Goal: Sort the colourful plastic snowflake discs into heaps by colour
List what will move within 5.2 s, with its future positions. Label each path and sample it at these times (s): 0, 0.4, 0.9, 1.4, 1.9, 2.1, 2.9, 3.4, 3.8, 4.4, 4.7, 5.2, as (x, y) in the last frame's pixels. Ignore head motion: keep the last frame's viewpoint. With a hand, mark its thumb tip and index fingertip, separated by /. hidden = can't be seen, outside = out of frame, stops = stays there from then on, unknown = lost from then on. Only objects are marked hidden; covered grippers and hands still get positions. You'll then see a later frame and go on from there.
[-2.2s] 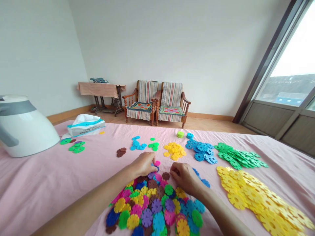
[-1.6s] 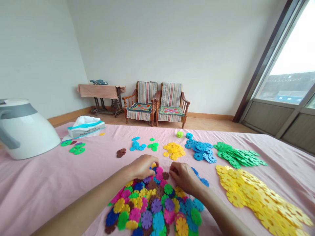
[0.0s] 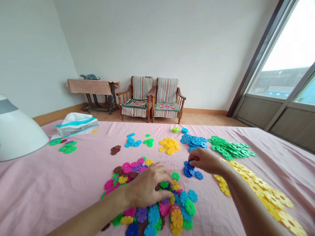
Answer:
light blue snowflake disc: hidden hidden hidden (171, 179) (168, 170) (164, 169) (135, 141) hidden hidden hidden hidden hidden
light blue snowflake discs: (192, 196) (192, 196) (192, 196) (192, 196) (192, 196) (192, 196) (192, 196) (192, 196) (192, 196) (185, 207) (185, 208) (178, 194)
left hand: (173, 196)/(177, 188) (176, 222)/(183, 201) (156, 181)/(157, 185) (161, 187)/(163, 190) (164, 175)/(165, 170) (163, 171)/(162, 170) (138, 142)/(139, 141) (191, 201)/(200, 198) (189, 201)/(195, 194) (185, 215)/(192, 208) (186, 219)/(192, 209) (177, 198)/(180, 192)
right hand: (192, 163)/(190, 166) (193, 175)/(191, 176) (183, 194)/(176, 191) (175, 188)/(171, 177) (172, 174)/(168, 172) (165, 174)/(162, 165) (173, 158)/(171, 161) (194, 141)/(194, 143) (191, 142)/(190, 145) (189, 144)/(189, 147) stops

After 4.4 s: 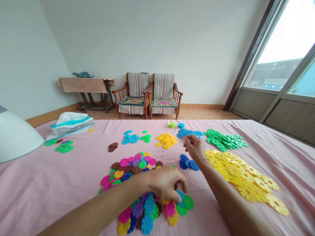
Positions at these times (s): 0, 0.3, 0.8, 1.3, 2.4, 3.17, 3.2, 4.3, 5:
light blue snowflake discs: (180, 196) (181, 197) (174, 185) (126, 134) hidden hidden hidden hidden hidden
left hand: (180, 203)/(187, 197) (181, 207)/(186, 197) (172, 188)/(175, 183) (130, 136)/(129, 134) (162, 187)/(165, 187) (138, 174)/(141, 171) (138, 174)/(141, 171) (135, 175)/(141, 166) (134, 173)/(138, 167)
right hand: (184, 138)/(184, 141) (185, 138)/(184, 141) (183, 139)/(183, 142) (183, 139)/(182, 142) (177, 143)/(177, 146) (155, 168)/(148, 164) (155, 168)/(148, 164) (153, 141)/(150, 141) (143, 163)/(142, 159)

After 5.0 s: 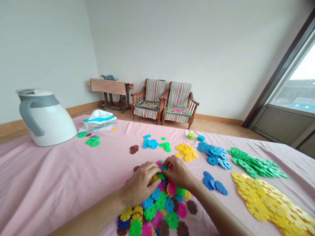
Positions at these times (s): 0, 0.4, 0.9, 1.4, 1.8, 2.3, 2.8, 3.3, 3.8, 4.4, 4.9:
green snowflake disc: (165, 168) (166, 166) (170, 153) (170, 153) hidden hidden hidden hidden hidden hidden hidden
green snowflake disc: hidden hidden hidden (166, 165) (171, 155) (170, 150) (170, 150) (170, 150) (170, 150) hidden hidden
pink snowflake disc: hidden hidden hidden hidden (174, 165) (174, 165) (174, 165) (176, 167) (180, 156) (174, 166) (171, 160)
left hand: (160, 180)/(164, 175) (159, 180)/(164, 171) (158, 179)/(162, 175) (157, 177)/(161, 175) (157, 177)/(161, 175) (157, 177)/(161, 175) (157, 177)/(161, 175) (157, 177)/(161, 176) (157, 177)/(161, 176) (160, 168)/(161, 158) (170, 182)/(172, 171)
right hand: (166, 172)/(164, 167) (170, 167)/(169, 165) (171, 166)/(168, 165) (170, 168)/(168, 168) (179, 159)/(173, 159) (179, 159)/(171, 156) (177, 167)/(171, 162) (178, 167)/(178, 166) (182, 155)/(182, 157) (177, 164)/(174, 166) (173, 159)/(171, 159)

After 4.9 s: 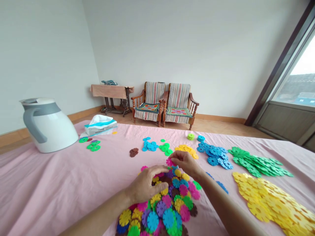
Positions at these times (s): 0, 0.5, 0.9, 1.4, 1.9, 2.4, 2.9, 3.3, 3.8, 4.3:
pink snowflake disc: (170, 162) (158, 168) (143, 159) (136, 161) hidden hidden hidden hidden hidden hidden
pink snowflake disc: (144, 168) (144, 168) (144, 168) (144, 168) (144, 170) (145, 172) (143, 176) (141, 170) (138, 164) hidden
pink snowflake disc: hidden hidden (153, 173) (153, 173) (153, 173) (153, 173) (153, 173) (153, 173) (150, 169) (148, 166)
left hand: (168, 184)/(171, 172) (161, 170)/(159, 170) (142, 159)/(145, 157) (140, 161)/(143, 159) (145, 174)/(147, 174) (145, 173)/(147, 172) (141, 179)/(143, 175) (141, 169)/(141, 169) (154, 177)/(164, 171) (146, 165)/(151, 166)
right hand: (172, 160)/(169, 161) (157, 167)/(163, 167) (174, 154)/(175, 161) (174, 157)/(175, 163) stops

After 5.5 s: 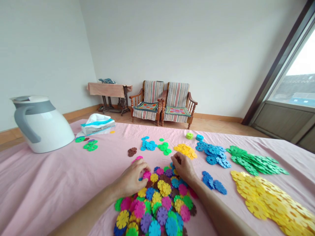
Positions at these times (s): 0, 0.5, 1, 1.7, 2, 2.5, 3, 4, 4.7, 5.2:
pink snowflake disc: (147, 174) (146, 177) (137, 164) (137, 162) hidden hidden hidden hidden hidden hidden
pink snowflake disc: hidden hidden hidden hidden (123, 192) (123, 192) (118, 190) (140, 160) stops
left hand: (145, 178)/(151, 174) (146, 178)/(149, 177) (142, 163)/(144, 162) (156, 169)/(161, 172) (141, 159)/(143, 158) (130, 186)/(132, 179) (116, 196)/(120, 186) (134, 188)/(136, 183) (147, 177)/(152, 173) (145, 176)/(147, 179)

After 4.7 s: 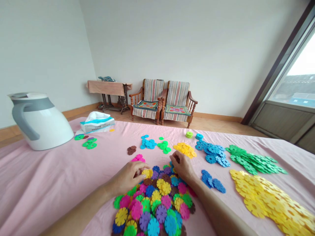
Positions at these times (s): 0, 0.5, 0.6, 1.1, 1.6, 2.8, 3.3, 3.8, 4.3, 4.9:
yellow snowflake discs: (147, 173) (143, 175) (143, 175) (143, 171) (148, 169) (185, 153) hidden hidden hidden hidden
left hand: (147, 175)/(151, 171) (144, 174)/(146, 177) (144, 174)/(145, 177) (147, 171)/(146, 173) (147, 167)/(152, 159) (149, 172)/(154, 171) (148, 175)/(154, 175) (152, 184)/(161, 176) (151, 184)/(158, 182) (144, 173)/(151, 175)
right hand: (172, 156)/(173, 162) (172, 156)/(174, 162) (172, 156)/(174, 162) (153, 173)/(152, 169) (155, 170)/(154, 172) (187, 149)/(187, 148) (168, 166)/(165, 165) (169, 170)/(165, 167) (169, 163)/(167, 164) (162, 167)/(161, 167)

